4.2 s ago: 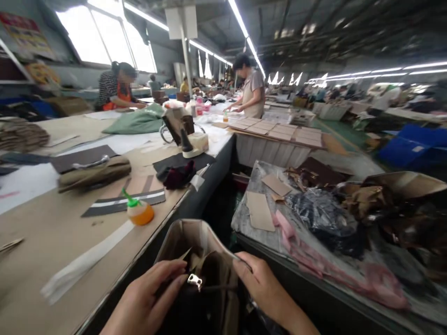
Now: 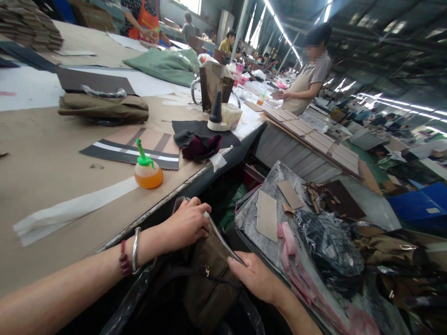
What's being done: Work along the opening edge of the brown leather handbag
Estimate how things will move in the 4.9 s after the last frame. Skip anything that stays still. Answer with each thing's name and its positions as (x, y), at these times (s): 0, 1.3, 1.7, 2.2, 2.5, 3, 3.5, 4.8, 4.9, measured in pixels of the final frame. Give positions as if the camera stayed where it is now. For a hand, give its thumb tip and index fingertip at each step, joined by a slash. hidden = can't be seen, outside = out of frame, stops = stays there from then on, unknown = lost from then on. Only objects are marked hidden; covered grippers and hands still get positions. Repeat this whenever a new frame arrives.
brown leather handbag with olive lining: (204, 272) (218, 272) (227, 279) (225, 278) (225, 276) (225, 276) (225, 277) (218, 275) (218, 276)
left hand: (206, 233)/(205, 234) (211, 231)/(207, 233) (223, 237)/(218, 239) (222, 237)/(218, 243) (220, 236)/(219, 241) (219, 235)/(218, 240) (218, 238)/(216, 241) unknown
right hand: (228, 258)/(234, 273) (248, 251)/(250, 261) (255, 258)/(246, 253) (245, 250)/(247, 257) (240, 248)/(245, 255) (239, 249)/(239, 257) (239, 252)/(235, 255) (227, 246)/(235, 252) (227, 246)/(235, 252)

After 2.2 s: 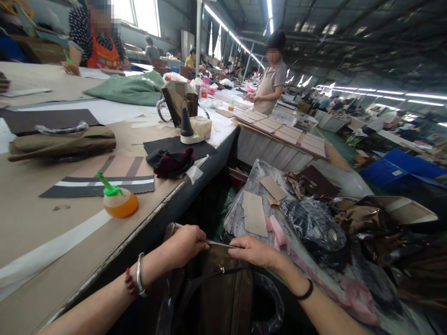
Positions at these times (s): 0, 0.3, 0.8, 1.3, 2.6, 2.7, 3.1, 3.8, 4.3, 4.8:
right hand: (229, 254)/(233, 259) (223, 253)/(230, 258) (221, 254)/(225, 261) (221, 257)/(221, 260) (210, 254)/(220, 258) (210, 255)/(220, 258) (210, 256)/(219, 260) (210, 255)/(219, 259) (210, 255)/(220, 259) (212, 253)/(214, 258)

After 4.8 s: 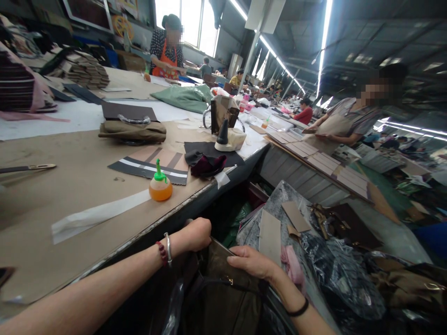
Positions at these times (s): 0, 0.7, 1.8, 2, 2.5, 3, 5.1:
brown leather handbag with olive lining: (220, 290) (218, 287) (216, 290) (215, 290) (221, 297) (226, 289) (204, 296)
left hand: (207, 240)/(207, 245) (202, 240)/(204, 242) (194, 238)/(201, 241) (201, 237)/(205, 238) (198, 327)/(203, 249) (202, 281)/(198, 247) unknown
right hand: (229, 261)/(227, 268) (210, 247)/(217, 250) (209, 248)/(216, 253) (213, 246)/(219, 252) (221, 246)/(226, 257) (244, 234)/(251, 247) (227, 302)/(228, 286)

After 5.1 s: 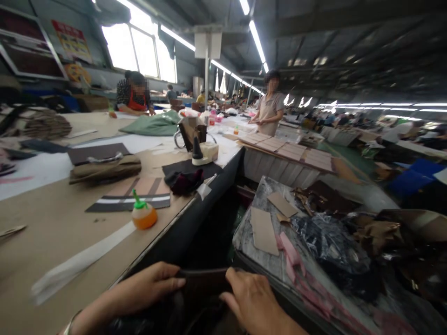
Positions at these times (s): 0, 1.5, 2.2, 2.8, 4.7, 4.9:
brown leather handbag with olive lining: (204, 305) (167, 308) (168, 303) (169, 300) (189, 272) (175, 299)
right hand: (227, 303)/(225, 288) (191, 275)/(192, 281) (190, 262)/(195, 271) (190, 258)/(197, 264) (190, 258)/(196, 261) (196, 254)/(199, 260)

